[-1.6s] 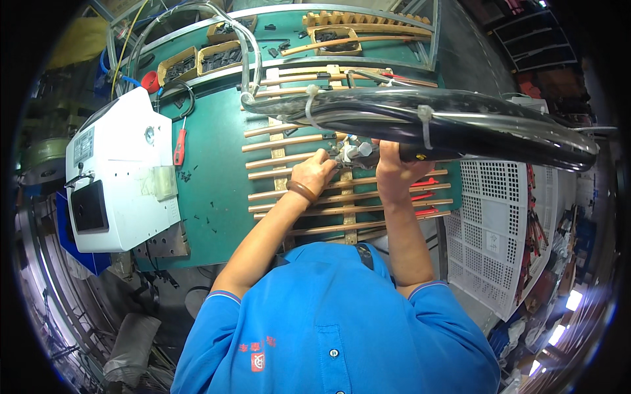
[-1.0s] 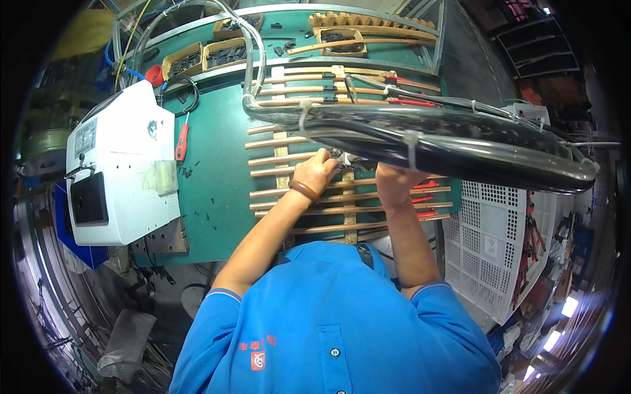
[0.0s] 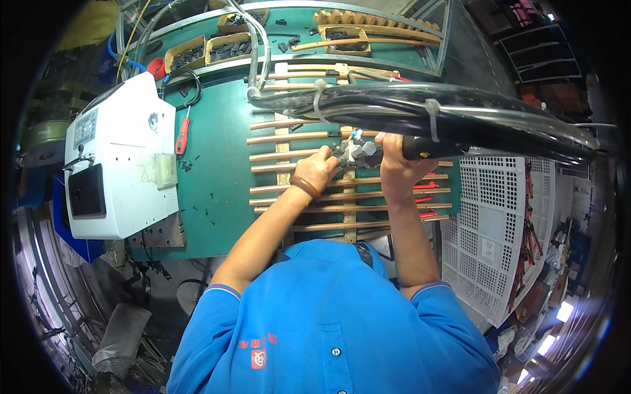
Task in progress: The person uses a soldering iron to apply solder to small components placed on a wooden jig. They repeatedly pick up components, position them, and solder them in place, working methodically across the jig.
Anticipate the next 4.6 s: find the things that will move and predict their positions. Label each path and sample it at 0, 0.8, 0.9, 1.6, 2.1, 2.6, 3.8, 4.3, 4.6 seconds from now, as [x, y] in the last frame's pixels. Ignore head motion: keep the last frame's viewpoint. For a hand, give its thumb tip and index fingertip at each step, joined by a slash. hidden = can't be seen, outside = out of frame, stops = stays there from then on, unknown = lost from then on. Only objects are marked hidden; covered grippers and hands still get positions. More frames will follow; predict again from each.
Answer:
right hand: [389, 131]/[397, 128] [396, 127]/[404, 125] [398, 128]/[403, 127] [406, 130]/[409, 124] [400, 130]/[402, 130] [404, 129]/[403, 128] [394, 134]/[398, 135] [384, 137]/[395, 130] [375, 134]/[387, 135]

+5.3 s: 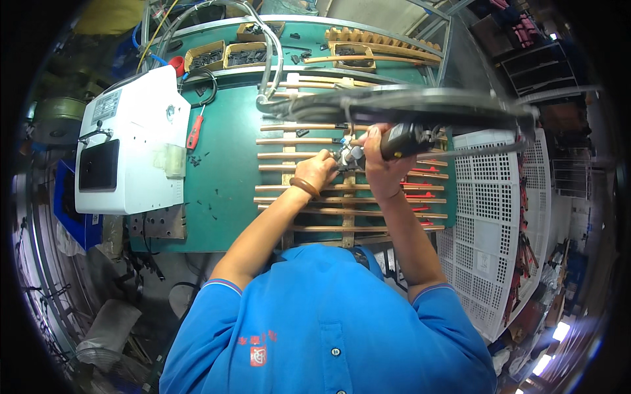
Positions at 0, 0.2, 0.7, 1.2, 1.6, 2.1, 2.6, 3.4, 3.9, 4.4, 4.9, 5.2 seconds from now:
black electric screwdriver with hoses: [387, 144] [387, 134] [384, 128] [388, 126] [382, 129] [386, 130] [383, 134] [442, 143] [433, 158] [438, 158] [447, 175] [440, 180]
left hand: [335, 172]/[333, 166] [337, 172]/[333, 166] [336, 173]/[332, 167] [335, 171]/[332, 167] [335, 172]/[331, 168] [335, 173]/[331, 168] [334, 175]/[331, 169] [315, 211]/[317, 192] [210, 208]/[204, 209] [205, 204]/[201, 200] [302, 186]/[305, 187] [339, 194]/[340, 198]
right hand: [367, 132]/[379, 123] [367, 121]/[378, 117] [365, 121]/[378, 110] [373, 113]/[381, 104] [363, 120]/[374, 109] [364, 121]/[376, 107] [362, 125]/[374, 115] [430, 121]/[445, 102] [429, 133]/[438, 115] [424, 137]/[434, 118] [435, 155]/[446, 138] [423, 161]/[438, 140]

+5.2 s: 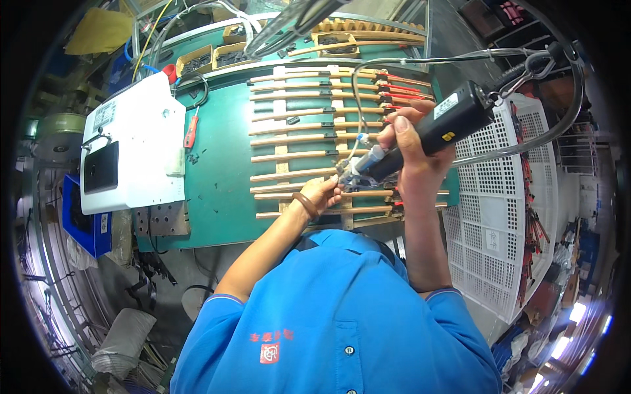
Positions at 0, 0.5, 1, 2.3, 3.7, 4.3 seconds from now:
black electric screwdriver with hoses: [420, 139] [418, 135] [418, 137] [420, 142] [391, 134] [382, 141]
left hand: [334, 177]/[336, 181] [331, 182]/[340, 184] [333, 184]/[340, 185] [315, 183]/[314, 171] [328, 177]/[328, 169] [327, 176]/[327, 169]
right hand: [398, 121]/[412, 101] [397, 115]/[408, 98] [397, 118]/[403, 107] [403, 124]/[415, 104] [369, 122]/[391, 105] [360, 129]/[376, 115]

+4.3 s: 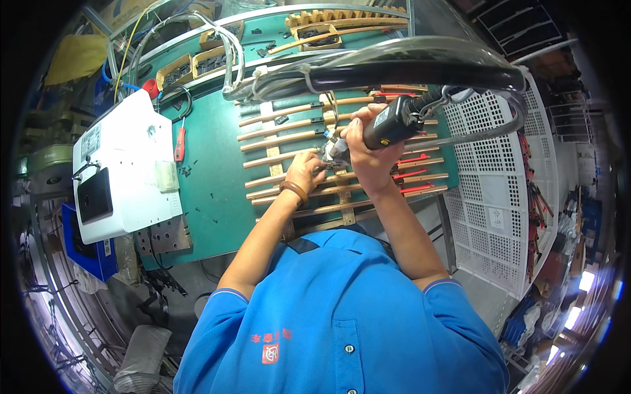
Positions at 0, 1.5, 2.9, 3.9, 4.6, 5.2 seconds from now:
black electric screwdriver with hoses: [375, 134] [392, 123] [436, 125] [416, 122] [407, 140] [414, 139]
small black plastic clip: hidden hidden hidden [186, 116] [297, 185] [322, 195]
left hand: [323, 172]/[323, 164] [325, 172]/[324, 159] [227, 70]/[217, 55] [177, 115]/[179, 110] [292, 185]/[294, 177] [320, 202]/[317, 193]
right hand: [350, 123]/[366, 107] [374, 105]/[389, 87] [429, 115]/[450, 96] [409, 97]/[422, 78] [388, 122]/[403, 98] [393, 125]/[407, 102]

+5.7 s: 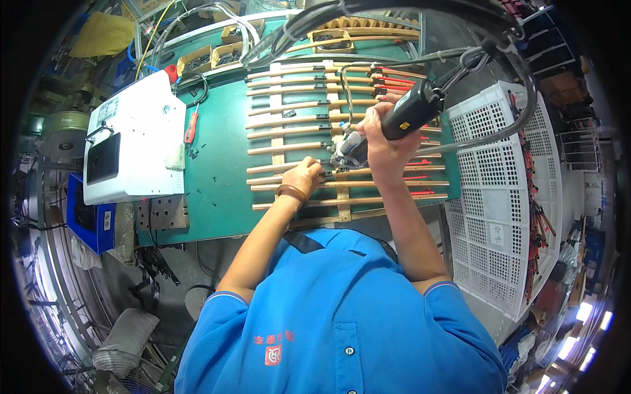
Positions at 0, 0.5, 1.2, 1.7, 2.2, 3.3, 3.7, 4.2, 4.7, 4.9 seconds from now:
black electric screwdriver with hoses: [390, 127] [385, 132] [378, 135] [366, 144] [365, 129] [412, 144] [400, 147] [393, 151] [387, 155] [380, 157]
left hand: [321, 177]/[320, 172] [324, 179]/[322, 174] [325, 178]/[323, 173] [325, 179]/[324, 172] [324, 172]/[322, 163] [318, 194]/[325, 187] [331, 190]/[332, 183] stops
right hand: [367, 115]/[386, 96] [361, 119]/[382, 101] [356, 123]/[374, 108] [342, 133]/[348, 136] [348, 116]/[362, 104] [390, 126]/[407, 107] [382, 132]/[399, 115] [369, 137]/[392, 120] [368, 139]/[385, 127] [360, 143]/[375, 132]

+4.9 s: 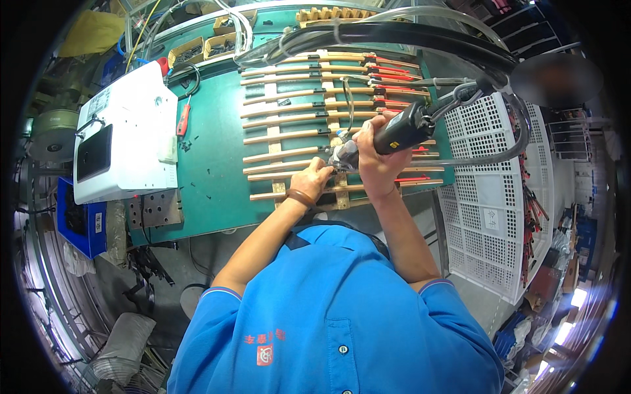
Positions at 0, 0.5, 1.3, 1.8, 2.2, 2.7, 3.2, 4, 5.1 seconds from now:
black electric screwdriver with hoses: [383, 140] [376, 144] [411, 124] [413, 136] [411, 145] [402, 154] [399, 162] [402, 160] [392, 158]
small black plastic clip: hidden hidden hidden [312, 186] [318, 187] [328, 192] [317, 188] [330, 191] [332, 189]
left hand: [330, 175]/[331, 170] [324, 177]/[322, 169] [304, 165]/[305, 164] [310, 189]/[314, 181] [316, 189]/[318, 181] [326, 196]/[328, 189] [318, 193]/[320, 179] [326, 194]/[327, 189] [328, 194]/[327, 188]
right hand: [362, 126]/[378, 115] [352, 132]/[360, 128] [392, 105]/[411, 84] [395, 119]/[408, 95] [394, 128]/[407, 107] [383, 141]/[402, 120] [376, 151]/[399, 130] [380, 149]/[401, 128] [370, 147]/[389, 130]

